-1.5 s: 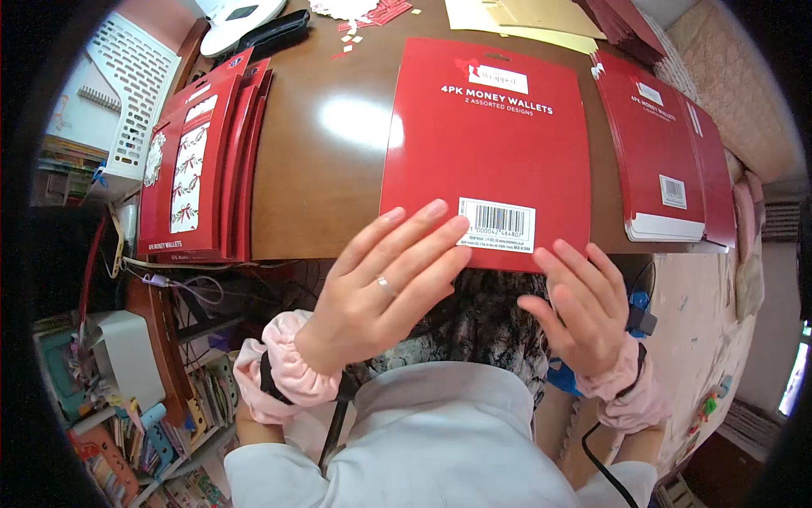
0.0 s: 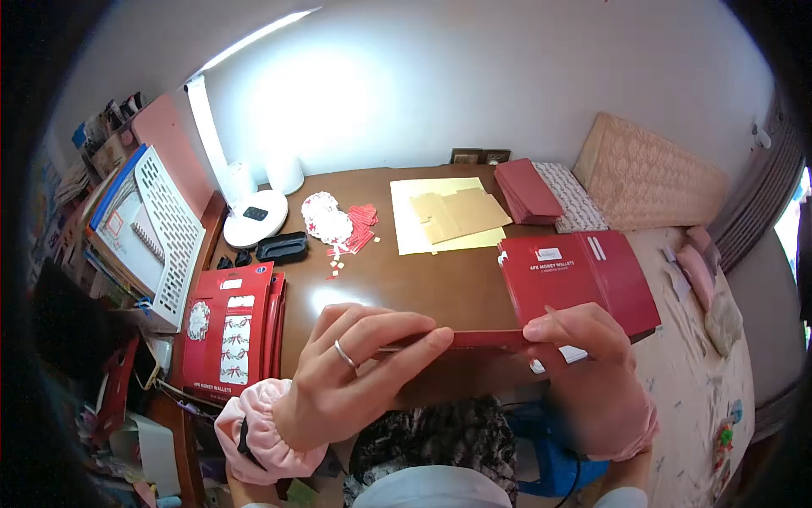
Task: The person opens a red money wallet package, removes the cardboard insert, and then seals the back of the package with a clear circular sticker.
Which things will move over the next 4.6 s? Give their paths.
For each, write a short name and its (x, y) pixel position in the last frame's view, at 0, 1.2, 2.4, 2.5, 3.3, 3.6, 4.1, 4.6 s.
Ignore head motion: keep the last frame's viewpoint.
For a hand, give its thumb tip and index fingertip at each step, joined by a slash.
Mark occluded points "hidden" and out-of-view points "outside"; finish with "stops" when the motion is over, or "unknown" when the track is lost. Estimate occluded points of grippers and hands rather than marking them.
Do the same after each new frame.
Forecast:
red money wallet package: (472, 340) (441, 376) (437, 367) (438, 365) (428, 356) (434, 358) (432, 350) (420, 323)
clear circular sticker: (553, 315) hidden hidden hidden hidden hidden hidden (492, 336)
left hand: (408, 360)/(442, 335) (418, 449)/(443, 436) (413, 452)/(424, 425) (408, 450)/(406, 409) (374, 435)/(371, 411) (408, 455)/(402, 407) (409, 430)/(410, 396) (420, 392)/(421, 370)
right hand: (520, 349)/(537, 325) (535, 454)/(533, 441) (516, 455)/(517, 461) (520, 459)/(520, 459) (521, 453)/(516, 436) (514, 461)/(509, 444) (494, 436)/(503, 414) (485, 392)/(491, 340)

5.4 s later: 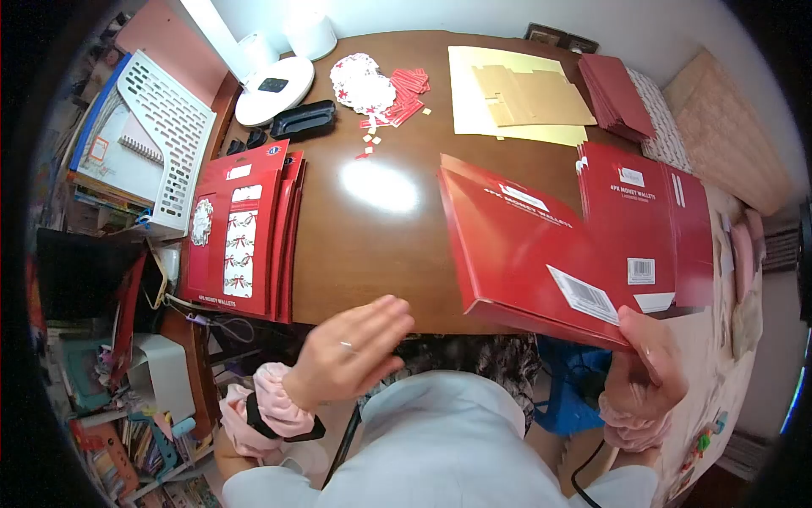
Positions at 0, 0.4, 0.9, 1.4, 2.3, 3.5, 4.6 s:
red money wallet package: (533, 254) (524, 257) (570, 257) (553, 250) (506, 321) (488, 310) (489, 314)
left hand: (395, 366)/(402, 322) (344, 251)/(357, 212) (348, 198)/(364, 186) (394, 263)/(357, 138) (430, 407)/(469, 407) (442, 420)/(460, 419) (459, 432)/(442, 411)
right hand: (610, 346)/(638, 349) (588, 354)/(632, 354) (646, 349)/(698, 363) (635, 358)/(676, 336) (544, 437)/(553, 468) (533, 428)/(522, 451) (534, 439)/(531, 466)

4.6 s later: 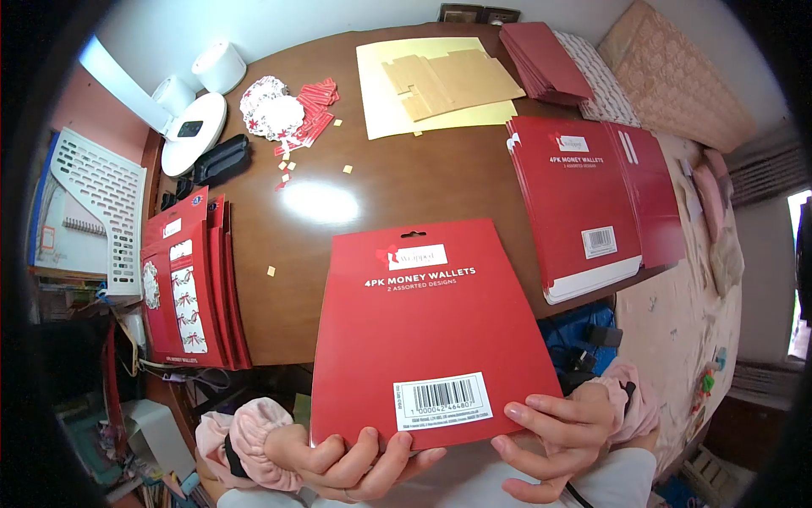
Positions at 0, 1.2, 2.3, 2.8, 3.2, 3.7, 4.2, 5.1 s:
clear circular sticker: hidden (493, 417) (478, 395) (478, 391) (476, 388) (479, 387) (475, 408) (475, 412)
left hand: (424, 452)/(396, 439) (415, 424)/(444, 429) (402, 398)/(438, 405) (415, 395)/(430, 401) (404, 397)/(439, 403) (413, 397)/(437, 405) (417, 413)/(443, 418) (416, 415)/(441, 422)
right hand: (504, 448)/(499, 481) (508, 426)/(512, 414) (501, 396)/(509, 388) (501, 391)/(510, 383) (496, 397)/(509, 381) (493, 398)/(506, 381) (481, 420)/(499, 398) (504, 418)/(499, 401)

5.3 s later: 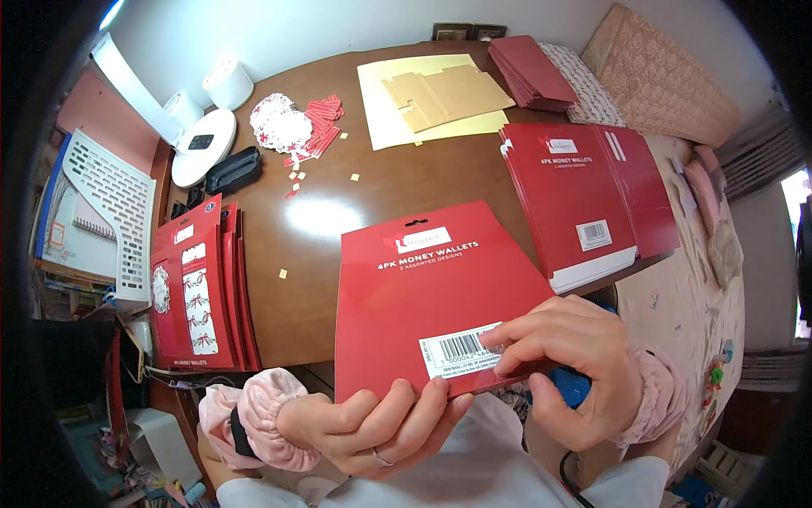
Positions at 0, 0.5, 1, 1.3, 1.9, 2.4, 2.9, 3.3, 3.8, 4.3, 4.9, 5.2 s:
clear circular sticker: (490, 380) (491, 379) (489, 379) (489, 381) (487, 379) (485, 377) (481, 377) (480, 377) (483, 378) (482, 383) (472, 391) (468, 389)
left hand: (429, 397)/(456, 399) (429, 400)/(457, 399) (432, 400)/(457, 399) (431, 400)/(453, 400) (433, 399)/(454, 399) (434, 401)/(449, 397) (429, 398)/(445, 399) (426, 396)/(448, 396) (426, 399)/(443, 403) (418, 415)/(443, 403) (407, 420)/(426, 403) (410, 420)/(433, 406)
right hand: (534, 379)/(515, 363) (523, 380)/(518, 368) (518, 380)/(515, 368) (504, 394)/(512, 369) (496, 392)/(513, 366) (491, 394)/(511, 366) (487, 394)/(506, 362) (490, 397)/(504, 357) (498, 398)/(510, 281) (507, 387)/(504, 356) (491, 395)/(493, 378) (491, 394)/(490, 381)

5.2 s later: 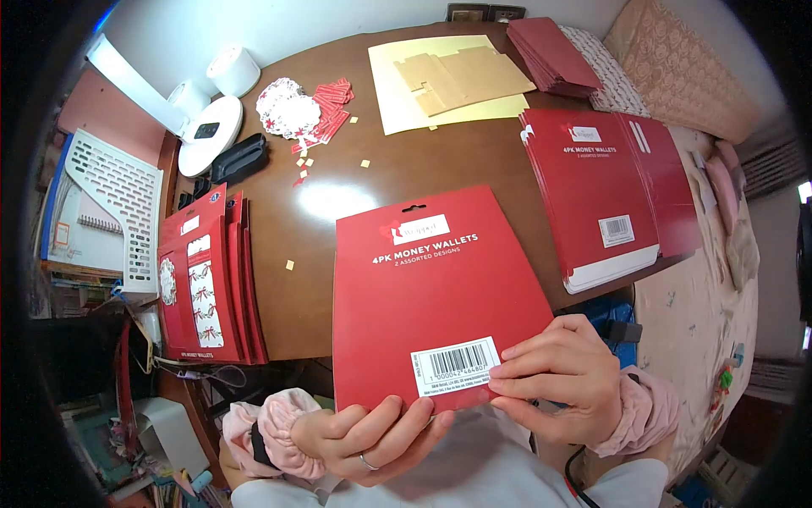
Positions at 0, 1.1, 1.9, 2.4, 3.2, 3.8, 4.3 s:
left hand: (414, 425)/(439, 413) (412, 417)/(432, 406) (404, 419)/(428, 408) (404, 419)/(432, 413) (412, 418)/(430, 424) (431, 416)/(461, 402) (421, 413)/(452, 400)
right hand: (500, 403)/(501, 391) (517, 402)/(497, 389) (516, 406)/(493, 396) (509, 408)/(492, 399) (497, 413)/(491, 405) stops

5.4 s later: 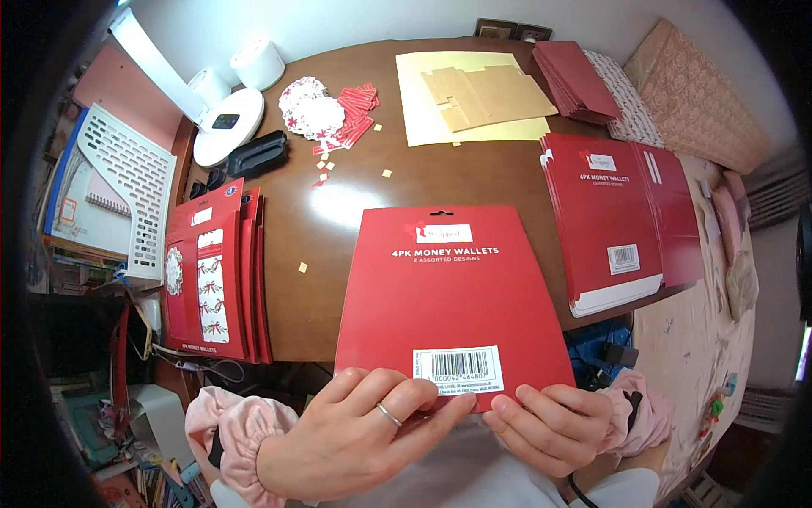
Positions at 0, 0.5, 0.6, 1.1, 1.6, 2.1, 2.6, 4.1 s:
left hand: (409, 432)/(463, 399) (397, 426)/(439, 396) (391, 423)/(433, 389) (400, 427)/(450, 390) (403, 409)/(428, 380) (422, 411)/(404, 409) (412, 420)/(441, 415) (423, 412)/(443, 403)

